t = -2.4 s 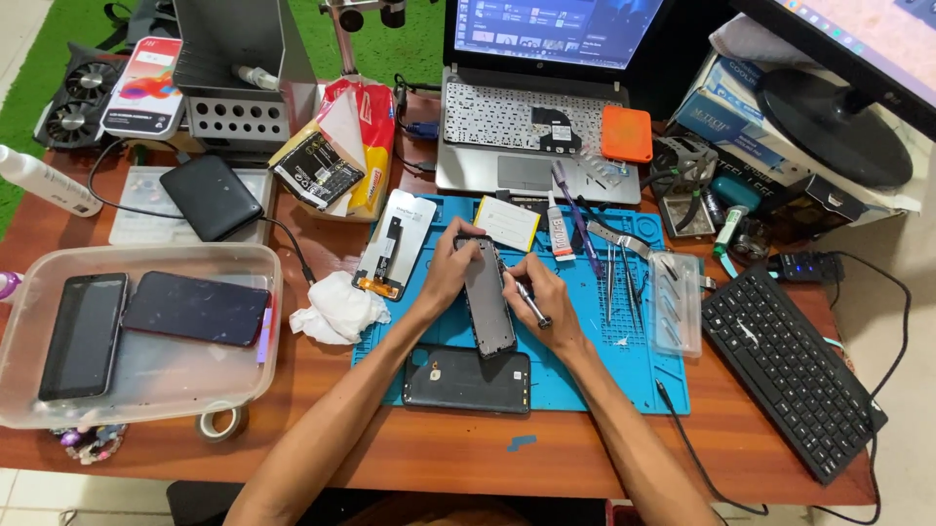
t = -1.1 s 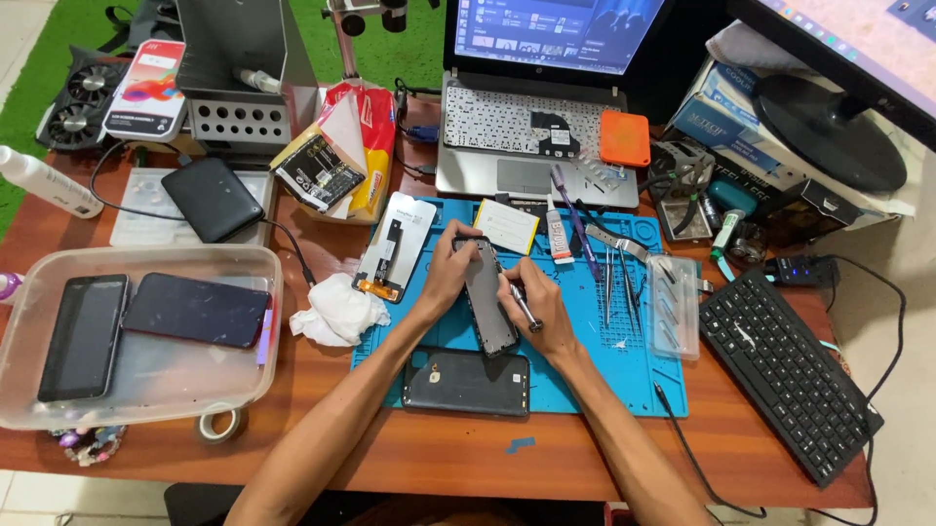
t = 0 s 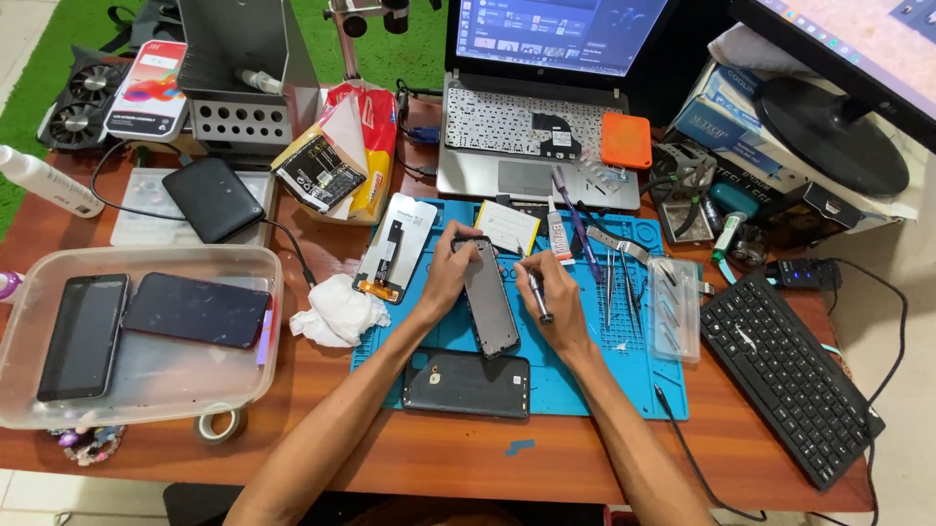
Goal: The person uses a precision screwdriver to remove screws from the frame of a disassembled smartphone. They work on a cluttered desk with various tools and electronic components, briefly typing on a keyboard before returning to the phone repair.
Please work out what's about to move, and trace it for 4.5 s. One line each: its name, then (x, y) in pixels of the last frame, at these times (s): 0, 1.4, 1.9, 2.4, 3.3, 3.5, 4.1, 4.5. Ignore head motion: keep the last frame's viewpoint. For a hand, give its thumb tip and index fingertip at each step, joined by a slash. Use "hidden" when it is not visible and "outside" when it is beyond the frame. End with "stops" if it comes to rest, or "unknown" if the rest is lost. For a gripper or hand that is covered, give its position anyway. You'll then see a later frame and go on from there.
right hand: (517, 267)/(520, 271) (496, 248)/(498, 255) (499, 249)/(502, 255) (500, 253)/(505, 258) (513, 238)/(521, 251) (513, 244)/(507, 247) (496, 251)/(500, 259) (498, 253)/(503, 258)

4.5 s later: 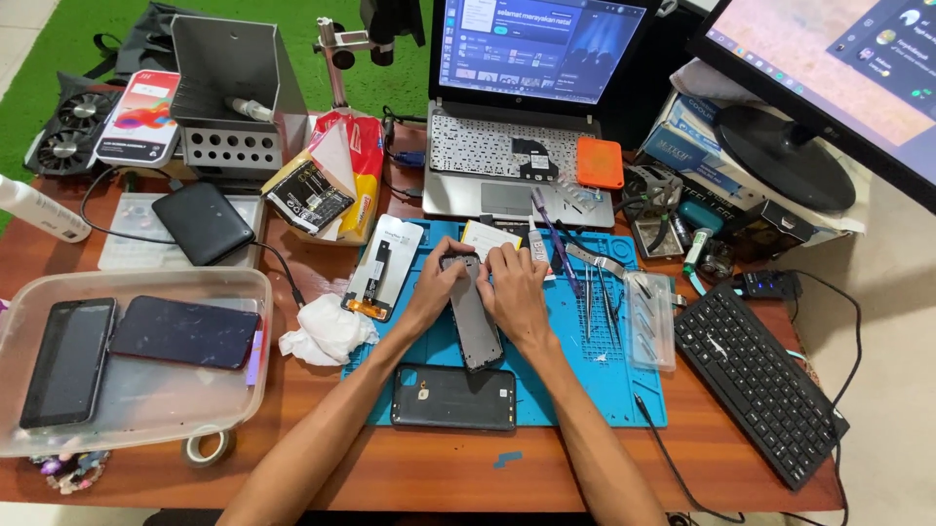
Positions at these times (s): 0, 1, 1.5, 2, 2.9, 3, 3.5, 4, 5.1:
right hand: (484, 269)/(489, 274) (541, 240)/(538, 240) (499, 222)/(519, 207) (503, 220)/(515, 205) (503, 216)/(521, 198) (505, 217)/(521, 201) (504, 217)/(525, 202) (505, 216)/(524, 202) (528, 220)/(554, 195)

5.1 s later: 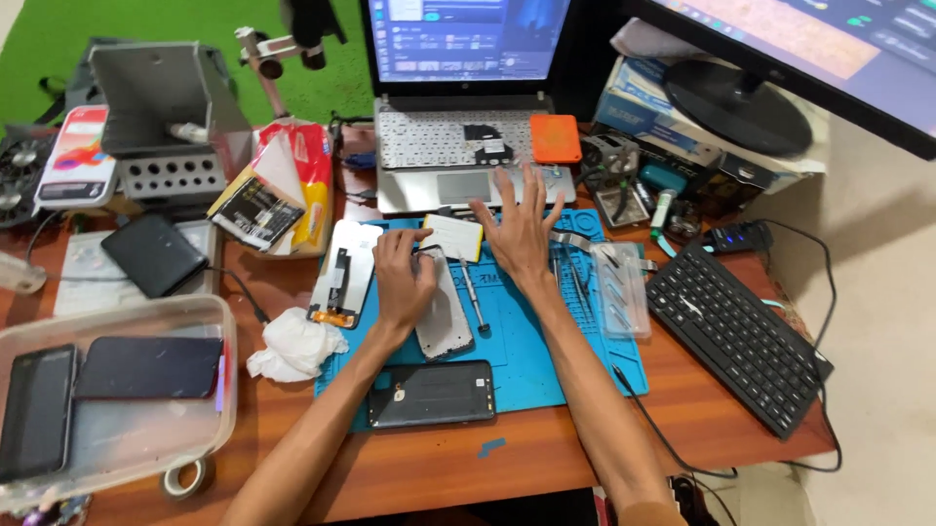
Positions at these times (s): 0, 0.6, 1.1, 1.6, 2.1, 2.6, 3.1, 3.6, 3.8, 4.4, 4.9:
left hand: (418, 257)/(433, 238) (673, 306)/(696, 287) (669, 303)/(702, 281) (672, 308)/(707, 295) (662, 307)/(695, 292) (664, 313)/(701, 293) (666, 314)/(706, 294) (642, 301)/(676, 274) (570, 257)/(595, 232) (426, 243)/(426, 230) (428, 245)/(428, 219)
right hand: (472, 201)/(497, 170) (779, 357)/(774, 332) (763, 360)/(759, 332) (739, 348)/(757, 346) (740, 344)/(770, 342) (760, 352)/(786, 348) (733, 344)/(763, 321) (694, 294)/(728, 270) (603, 261)/(616, 242) (464, 265)/(467, 256) (464, 269)/(469, 276)

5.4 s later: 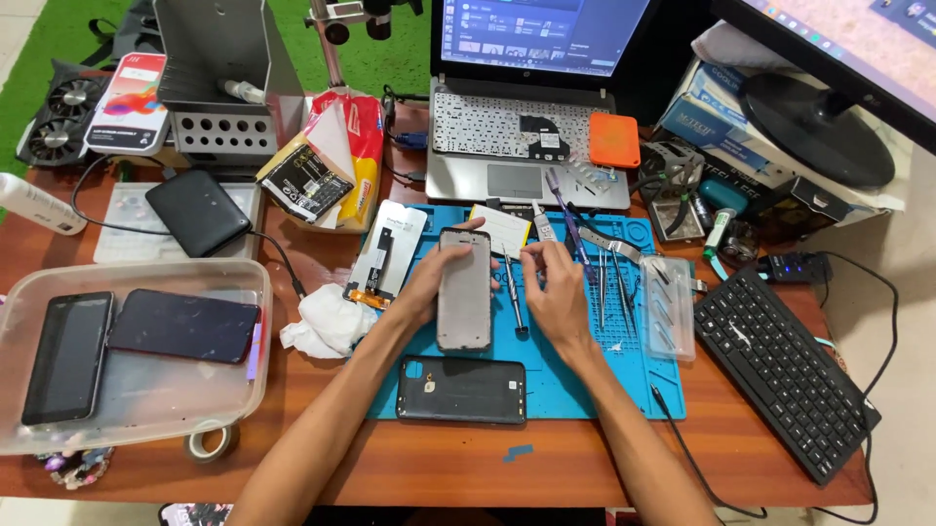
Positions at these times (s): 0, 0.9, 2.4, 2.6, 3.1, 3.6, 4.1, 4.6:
gray smartphone frame: (465, 289) (443, 290) (442, 299) (441, 299) (438, 302) stops
left hand: (475, 245)/(487, 221) (435, 222)/(482, 247) (445, 232)/(491, 262) (447, 233)/(491, 265) (449, 230)/(491, 278) (456, 231)/(487, 278) (457, 230)/(490, 284) (472, 241)/(494, 264)
right hand: (525, 253)/(518, 258) (501, 265)/(497, 257) (496, 271)/(495, 270) (499, 274)/(497, 273) (491, 272)/(491, 273) (483, 269)/(489, 271) stops

